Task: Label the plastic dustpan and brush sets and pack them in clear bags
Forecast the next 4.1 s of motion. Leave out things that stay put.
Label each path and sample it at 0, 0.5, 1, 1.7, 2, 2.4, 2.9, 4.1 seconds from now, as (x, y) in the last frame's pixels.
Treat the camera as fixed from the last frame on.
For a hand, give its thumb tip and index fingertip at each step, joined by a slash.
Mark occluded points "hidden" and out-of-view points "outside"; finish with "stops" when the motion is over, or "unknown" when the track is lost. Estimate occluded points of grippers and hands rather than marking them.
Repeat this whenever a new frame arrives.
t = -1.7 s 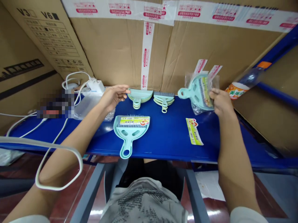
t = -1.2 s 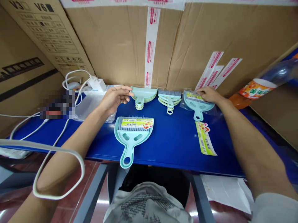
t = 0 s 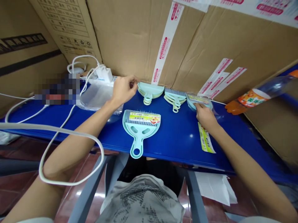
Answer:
blue dustpan and brush set: (141, 128) (141, 128) (141, 128) (164, 118) (164, 113) (162, 114) (161, 116) (163, 129)
yellow-green product label: (144, 118) (144, 118) (144, 118) (168, 109) (171, 102) (167, 105) (170, 107) (173, 128)
left hand: (137, 85)/(139, 84) (135, 84)/(139, 83) (139, 89)/(143, 88) (153, 95)/(151, 91) (161, 100)/(155, 92) (160, 105)/(158, 96) (161, 104)/(159, 96) (170, 116)/(166, 110)
right hand: (197, 110)/(191, 104) (184, 109)/(178, 104) (156, 121)/(159, 114) (183, 113)/(182, 104) (184, 113)/(185, 101) (181, 113)/(180, 104) (177, 122)/(174, 110) (169, 117)/(166, 117)

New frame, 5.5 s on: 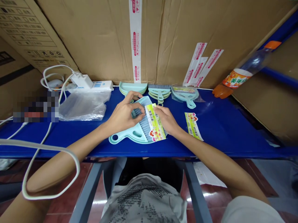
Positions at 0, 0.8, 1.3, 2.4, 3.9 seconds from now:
blue dustpan and brush set: (141, 126) (140, 126) (140, 126) (137, 122) (160, 94)
yellow-green product label: (155, 122) (156, 122) (154, 123) (145, 120) (171, 97)
left hand: (144, 114)/(144, 113) (143, 116)/(143, 115) (145, 114)/(146, 103) (142, 111)/(144, 99) (96, 90)/(92, 92)
right hand: (151, 108)/(155, 116) (151, 107)/(154, 114) (149, 108)/(153, 114) (144, 125)/(145, 112) (175, 89)/(168, 88)

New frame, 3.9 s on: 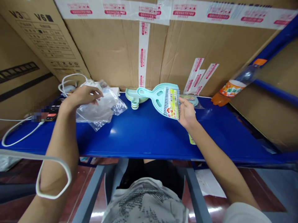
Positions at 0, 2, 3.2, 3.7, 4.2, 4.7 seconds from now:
blue dustpan and brush set: (163, 100) (157, 120) (155, 106) stops
yellow-green product label: (173, 103) (166, 118) (164, 108) stops
clear plastic bag: (105, 107) (134, 140) (141, 109) (142, 107) stops
left hand: (107, 96)/(102, 97) (147, 128)/(144, 123) (139, 102)/(140, 101) (134, 100)/(133, 100) stops
right hand: (176, 97)/(170, 96) (162, 112)/(162, 112) (167, 103)/(168, 103) (170, 100)/(168, 102) (165, 106)/(164, 102) (160, 111)/(164, 102)

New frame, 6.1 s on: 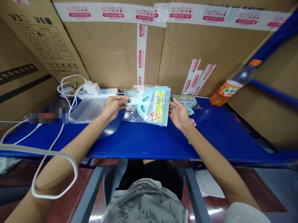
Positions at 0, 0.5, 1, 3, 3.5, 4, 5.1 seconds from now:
blue dustpan and brush set: (152, 105) (148, 102) (152, 108) (189, 97) (179, 99) (174, 98) (184, 99)
yellow-green product label: (159, 107) (155, 103) (156, 110) (191, 93) (185, 94) (178, 95) hidden
clear plastic bag: (142, 105) (151, 104) (154, 112) (190, 100) (181, 101) (175, 99) (186, 100)
left hand: (130, 99)/(130, 99) (124, 96)/(125, 95) (128, 97)/(127, 97) (130, 98)/(131, 98) (130, 96)/(131, 97) unknown
right hand: (171, 96)/(162, 102) (172, 100)/(168, 100) (170, 103)/(169, 95) (187, 89)/(184, 91) (182, 93)/(182, 92) (181, 95)/(179, 88) (175, 102)/(169, 102)

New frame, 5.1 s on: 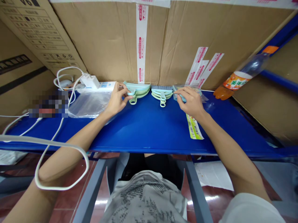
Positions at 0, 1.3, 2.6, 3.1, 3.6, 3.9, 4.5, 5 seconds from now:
light blue dustpan: (137, 89) (151, 86) (137, 106) (133, 124) (132, 123) (132, 123) (132, 122) (133, 120)
light green dustpan: (139, 94) (139, 94) (168, 114) (171, 125) (171, 123) (171, 123) (170, 121) (170, 120)
left hand: (135, 95)/(130, 94) (144, 108)/(142, 106) (126, 95)/(126, 86) (127, 115)/(125, 114) (129, 115)/(129, 110) (134, 126)/(140, 117) (135, 123)/(139, 117) (136, 120)/(142, 114)
right hand: (178, 95)/(172, 96) (177, 87)/(175, 80) (170, 106)/(173, 96) (174, 116)/(179, 111) (172, 114)/(172, 109) (168, 125)/(162, 113) (168, 123)/(162, 111) (167, 122)/(163, 109)

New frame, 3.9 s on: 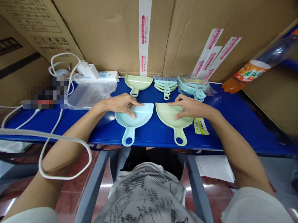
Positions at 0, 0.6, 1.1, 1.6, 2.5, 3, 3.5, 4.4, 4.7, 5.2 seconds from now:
small light blue brush: (166, 83) (166, 83) (166, 83) (166, 83) (166, 83) (164, 83) (169, 60) (146, 93) (147, 90) (148, 91)
left hand: (136, 119)/(143, 110) (137, 116)/(141, 110) (138, 114)/(145, 107) (139, 112)/(145, 107) (137, 90)/(135, 93) (133, 87)/(131, 93) (133, 79)/(136, 78) (142, 107)/(142, 68) (142, 105)/(143, 71) (139, 93)/(144, 86)
right hand: (172, 119)/(166, 106) (171, 117)/(166, 104) (171, 116)/(166, 102) (171, 115)/(166, 102) (179, 92)/(176, 89) (166, 89)/(166, 91) (189, 69)/(184, 71) (166, 103)/(172, 108) (167, 98)/(175, 101) (173, 87)/(178, 90)

